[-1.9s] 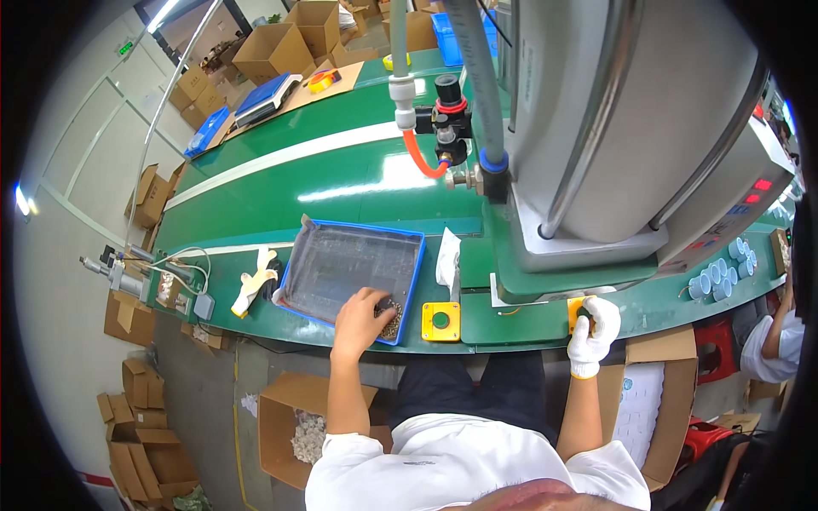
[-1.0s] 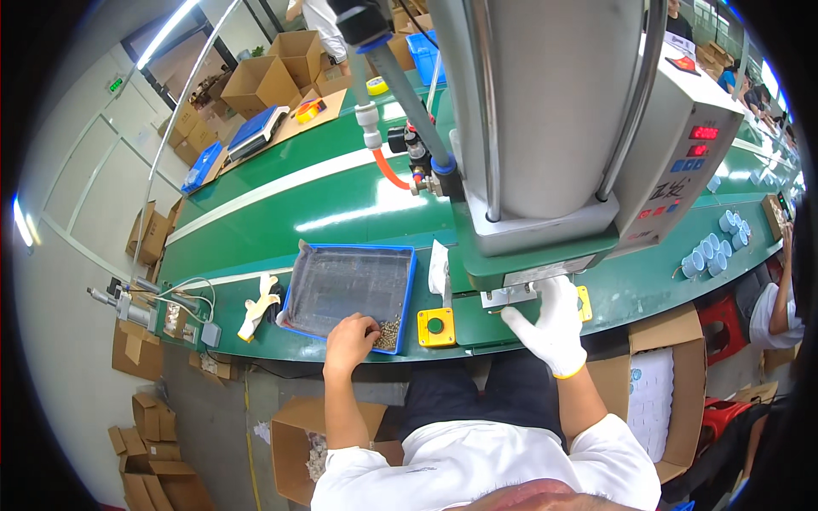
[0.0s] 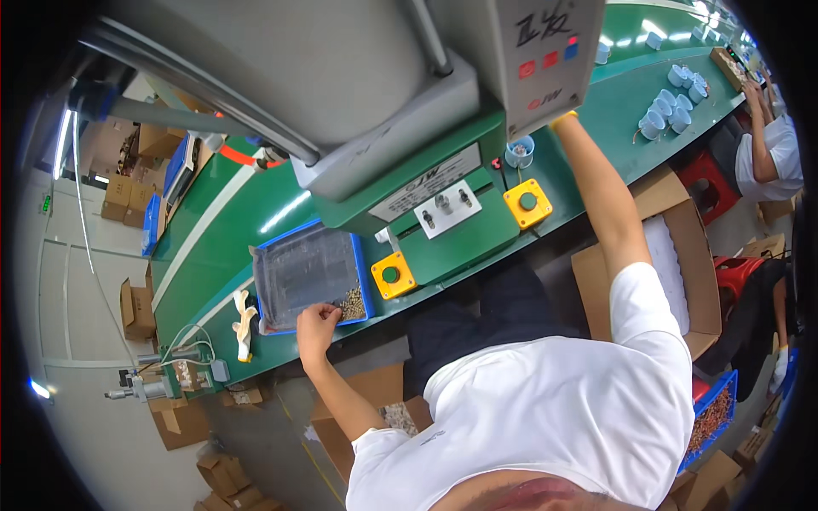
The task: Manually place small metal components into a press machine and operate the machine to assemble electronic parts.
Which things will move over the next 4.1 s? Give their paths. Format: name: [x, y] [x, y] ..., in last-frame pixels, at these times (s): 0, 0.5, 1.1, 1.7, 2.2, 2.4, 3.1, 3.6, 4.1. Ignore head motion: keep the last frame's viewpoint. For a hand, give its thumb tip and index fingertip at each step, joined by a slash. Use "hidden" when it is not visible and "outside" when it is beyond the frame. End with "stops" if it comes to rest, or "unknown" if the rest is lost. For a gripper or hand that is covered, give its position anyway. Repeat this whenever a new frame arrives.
light blue plastic socket cup: [519, 152] [529, 178] [487, 186] [434, 197] stops
left hand: [336, 312]/[331, 311] [349, 304]/[345, 304] [331, 291]/[328, 288] [397, 279]/[393, 275] [397, 276]/[392, 275] [397, 266]/[395, 264] [410, 246]/[406, 243] [416, 208]/[405, 186] [437, 192]/[425, 161]
right hand: [512, 91]/[520, 78] [519, 196]/[529, 170] [441, 227]/[452, 200] [530, 200]/[528, 190] [528, 204]/[529, 205] [535, 199]/[529, 196] [538, 203]/[533, 201] [536, 198]/[531, 189] [537, 195]/[531, 187]

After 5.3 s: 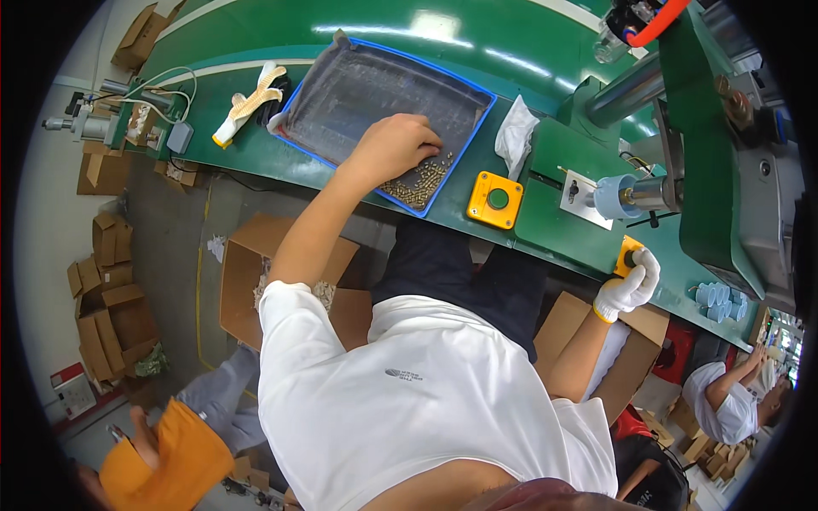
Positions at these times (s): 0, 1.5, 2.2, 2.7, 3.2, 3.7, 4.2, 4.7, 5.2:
bunch of three light blue socket cups: [715, 302] [715, 302] [708, 295] [671, 250] [663, 255] stops
light blue plastic socket cup: hidden hidden hidden [736, 316] [721, 309] [702, 253] [661, 245] [622, 214] hidden
light blue plastic socket cup: hidden hidden hidden [727, 322] [711, 317] [684, 263] [674, 279] stops
left hand: [434, 150]/[436, 143] [505, 191]/[503, 186] [510, 195]/[506, 188] [507, 191]/[504, 184] [509, 193]/[506, 187] [512, 194]/[511, 190] [516, 187]/[514, 179] [518, 200]/[522, 191] [490, 199]/[489, 196]
right hand: [641, 265]/[642, 252] [684, 162]/[683, 164] [710, 295]/[716, 289] [660, 260]/[662, 246] [722, 291]/[731, 294] [681, 266]/[688, 257] [619, 233]/[661, 215] [582, 196]/[609, 182] [630, 257]/[637, 244]

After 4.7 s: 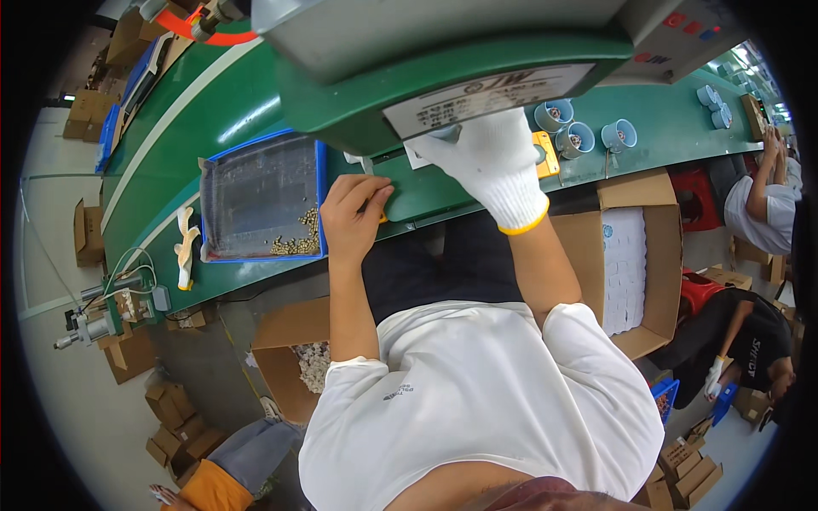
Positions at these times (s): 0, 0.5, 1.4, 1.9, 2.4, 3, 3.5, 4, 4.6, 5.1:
light blue plastic socket cup: [441, 135] hidden hidden hidden hidden [455, 135] [455, 135] [455, 135] [455, 135] [471, 136]
left hand: [387, 188]/[382, 180] [364, 206]/[359, 205] [391, 178]/[381, 179] [388, 128]/[383, 106] [428, 110]/[435, 79] [376, 151]/[370, 137] [344, 205]/[338, 203] [307, 214]/[305, 207] [337, 189]/[339, 186] [343, 186]/[347, 186]
right hand: [423, 144]/[438, 109] [536, 152]/[533, 134] [538, 153]/[542, 138] [539, 156]/[540, 141] [534, 157]/[535, 145] [537, 160]/[538, 149] [523, 159]/[529, 150] [526, 160]/[529, 148] [471, 159]/[498, 106] [462, 132]/[478, 85]

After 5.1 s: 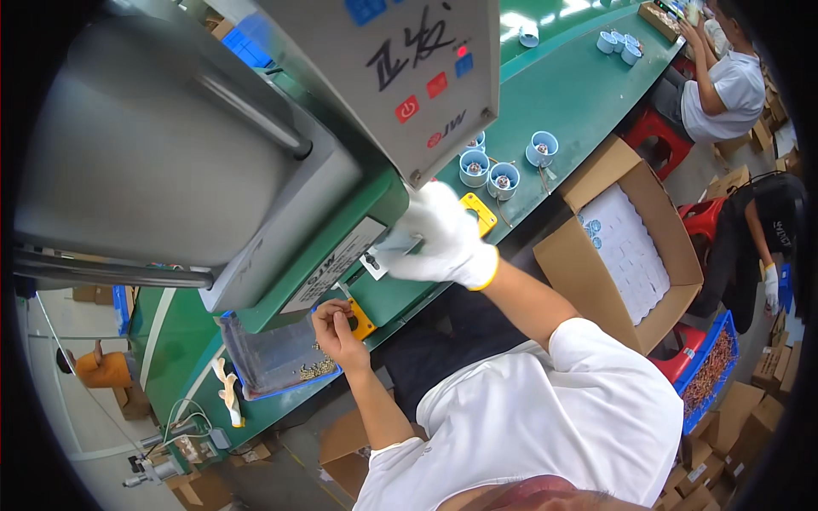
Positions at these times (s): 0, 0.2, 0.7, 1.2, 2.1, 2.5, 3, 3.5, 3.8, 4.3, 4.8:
light blue plastic socket cup: [396, 245] hidden hidden hidden hidden hidden hidden [490, 56] stops
light blue plastic socket cup: [541, 148] [541, 148] [541, 148] [504, 171] [388, 251] [397, 249] [385, 244] stops
left hand: [336, 309]/[340, 307] [334, 306]/[336, 306] [343, 301]/[342, 298] [351, 300]/[344, 295] [355, 298]/[351, 294] [357, 307]/[353, 302] [346, 322]/[345, 319] [339, 324]/[342, 324] [343, 313]/[341, 312] [348, 250]/[339, 242] [361, 237]/[351, 235]
right hand: [395, 240]/[386, 201] [439, 113]/[445, 102] [523, 125]/[531, 106] [485, 185]/[504, 142] [368, 260]/[370, 223] [388, 258]/[391, 222] [467, 242]/[467, 222] [474, 248]/[469, 231] [476, 232]/[471, 218] [473, 227]/[468, 218] [469, 235]/[468, 225]

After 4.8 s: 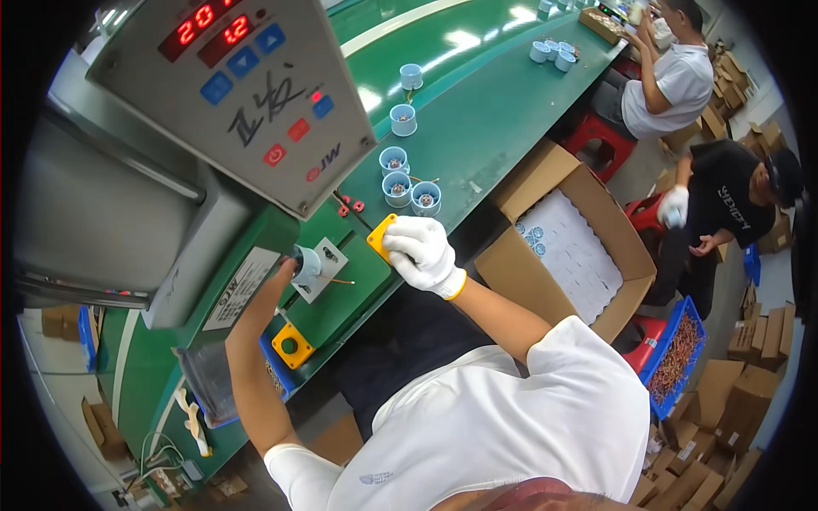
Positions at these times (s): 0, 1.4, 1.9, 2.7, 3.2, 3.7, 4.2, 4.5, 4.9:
light blue plastic socket cup: [403, 120] [403, 120] [403, 120] [403, 120] [403, 120] [424, 93] [437, 78] [483, 76] [475, 92]
left hand: [294, 262]/[285, 261] [296, 341]/[291, 343] [270, 345]/[266, 338] [272, 347]/[269, 341] [269, 351]/[265, 344] [269, 354]/[265, 348] [267, 351]/[262, 343] stops
right hand: [395, 252]/[392, 243] [395, 235]/[391, 228] [407, 235]/[398, 227] [315, 276]/[314, 224] [363, 116]/[367, 104] [402, 77]/[408, 66] [432, 83]/[438, 77] [485, 69]/[497, 69] [489, 70]/[479, 72]

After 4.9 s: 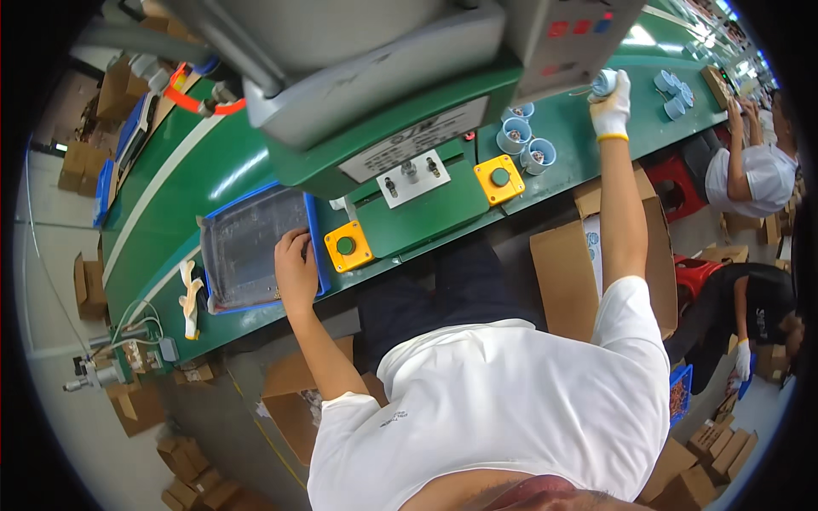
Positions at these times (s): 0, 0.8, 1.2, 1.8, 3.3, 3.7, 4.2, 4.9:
light blue plastic socket cup: [602, 84] [422, 172] [418, 175] stops
left hand: [310, 243]/[308, 235] [311, 257]/[308, 250] [322, 251]/[319, 247] [339, 248]/[337, 244] [370, 152]/[361, 136] [354, 196]/[346, 180] [326, 250]/[318, 239] [309, 257]/[308, 252]
right hand: [621, 72]/[610, 69] [398, 182]/[410, 142] [390, 185]/[404, 148] [501, 190]/[499, 171] [499, 188]/[501, 173] [501, 188]/[504, 172] [497, 184]/[501, 169] [480, 192]/[490, 159]

